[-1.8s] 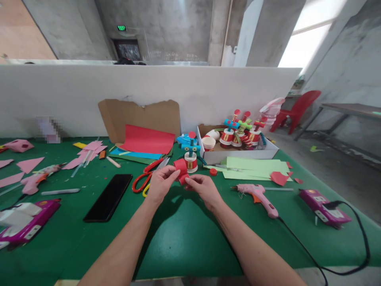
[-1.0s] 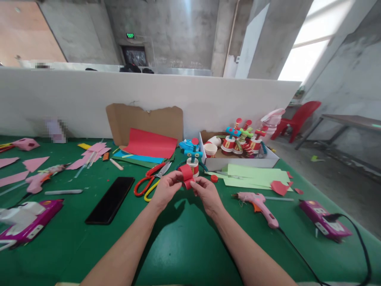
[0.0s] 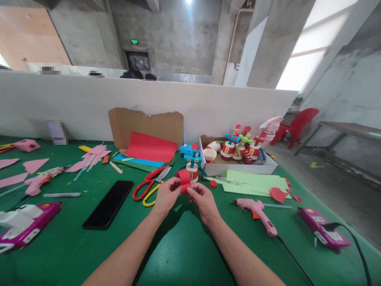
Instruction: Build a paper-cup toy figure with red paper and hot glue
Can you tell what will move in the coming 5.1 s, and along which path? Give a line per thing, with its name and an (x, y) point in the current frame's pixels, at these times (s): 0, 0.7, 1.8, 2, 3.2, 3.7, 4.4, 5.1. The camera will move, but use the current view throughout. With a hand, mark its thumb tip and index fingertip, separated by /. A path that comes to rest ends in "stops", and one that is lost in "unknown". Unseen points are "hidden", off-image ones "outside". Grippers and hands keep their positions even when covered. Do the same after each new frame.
curled red paper strip: (185, 180) (188, 184) (190, 188) (191, 190) (188, 195) (188, 197) (187, 198) (187, 202)
red and yellow scissors: (152, 186) (152, 186) (145, 197) (124, 212) hidden (142, 230) stops
left hand: (186, 186)/(186, 183) (191, 190)/(185, 187) (131, 212)/(139, 197) (126, 228)/(128, 204) unknown
right hand: (187, 187)/(189, 190) (188, 190)/(189, 185) (192, 192)/(191, 189) (191, 193)/(191, 190) (188, 201)/(188, 198) (188, 201)/(188, 199) (188, 204)/(188, 201) (187, 205)/(187, 203)

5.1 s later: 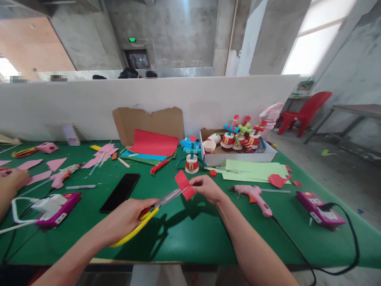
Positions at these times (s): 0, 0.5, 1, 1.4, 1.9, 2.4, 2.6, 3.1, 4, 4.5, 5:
curled red paper strip: (186, 188) (187, 189) (187, 190) (187, 190) (187, 192) (187, 194) (188, 194) (192, 179) (196, 174) (189, 174) (190, 176)
flat red paper strip: hidden hidden hidden hidden hidden (177, 180) (177, 181) (179, 197) stops
red and yellow scissors: (149, 212) (149, 212) (151, 212) (153, 212) (153, 211) (153, 212) (153, 212) (144, 200) (146, 195) stops
left hand: (153, 212)/(160, 208) (154, 215)/(159, 214) (154, 214)/(160, 213) (155, 212)/(162, 210) (155, 212)/(163, 210) (156, 213)/(163, 211) (156, 213)/(159, 216) (146, 198)/(147, 193) (197, 174)/(196, 171) (189, 173)/(188, 173) (187, 174)/(191, 174)
right hand: (186, 190)/(187, 188) (185, 190)/(186, 189) (185, 191)/(186, 190) (186, 191)/(186, 190) (186, 191)/(186, 189) (185, 191)/(185, 190) (185, 191)/(185, 190) (192, 177)/(190, 175) (197, 172)/(194, 170) (195, 173)/(195, 170) (191, 175)/(191, 176)

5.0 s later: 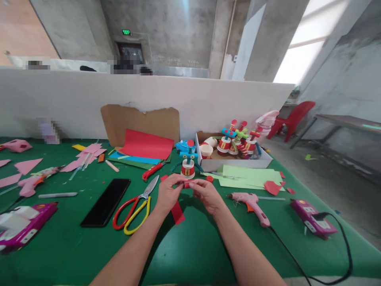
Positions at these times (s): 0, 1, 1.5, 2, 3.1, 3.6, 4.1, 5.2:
curled red paper strip: (187, 184) (196, 172) (193, 176) (188, 177) (189, 179) stops
pink hot glue gun: (251, 203) (251, 203) (251, 203) (251, 203) (245, 197) (213, 195) (209, 195) (208, 195)
left hand: (184, 181)/(188, 182) (181, 176)/(178, 180) (185, 179)/(183, 180) (188, 180)/(186, 180) (188, 180)/(188, 179) (189, 182)/(189, 181) stops
right hand: (188, 184)/(188, 184) (196, 175)/(194, 176) (193, 177)/(191, 177) (201, 177)/(199, 177) (243, 197)/(233, 200) (211, 206)/(206, 201) (206, 207)/(204, 198) (205, 206)/(203, 198)

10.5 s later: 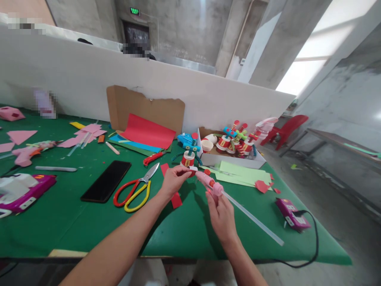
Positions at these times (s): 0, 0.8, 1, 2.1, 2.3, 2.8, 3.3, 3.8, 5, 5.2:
pink hot glue gun: (211, 185) (224, 182) (239, 187) (251, 203) stops
left hand: (191, 172)/(192, 172) (192, 171)/(191, 170) (191, 169)/(189, 170) (190, 168)/(187, 167) (192, 170)/(189, 168) (191, 170)/(188, 167) (193, 170)/(189, 171) (184, 163)/(187, 171) (190, 173)/(190, 173) (190, 174)/(192, 174)
right hand: (208, 194)/(204, 188) (222, 184)/(214, 191) (232, 190)/(228, 193) (205, 162)/(201, 166) (202, 167)/(198, 166) (193, 173)/(195, 169) (200, 168)/(199, 167) (191, 174)/(191, 173) (191, 177)/(190, 177) (192, 177)/(192, 178)

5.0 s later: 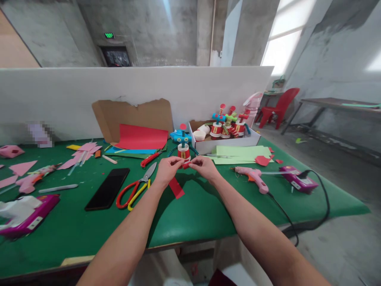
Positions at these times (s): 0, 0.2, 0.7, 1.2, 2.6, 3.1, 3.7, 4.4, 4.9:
curled red paper strip: (186, 164) (187, 164) (188, 165) (189, 164) (189, 174) (192, 179) (184, 155) (189, 157) (188, 158)
left hand: (185, 161)/(186, 161) (186, 162)/(188, 161) (186, 162)/(191, 162) (185, 163)/(192, 161) (191, 171)/(191, 168) (193, 176)/(189, 176) (180, 153)/(178, 155) (186, 157)/(185, 158) (190, 160)/(188, 159)
right hand: (188, 164)/(188, 165) (189, 164)/(189, 166) (188, 164)/(191, 165) (190, 163)/(192, 163) (192, 173)/(192, 174) (194, 177)/(194, 175) (195, 153)/(190, 158) (189, 159)/(189, 160) (188, 160)/(191, 163)

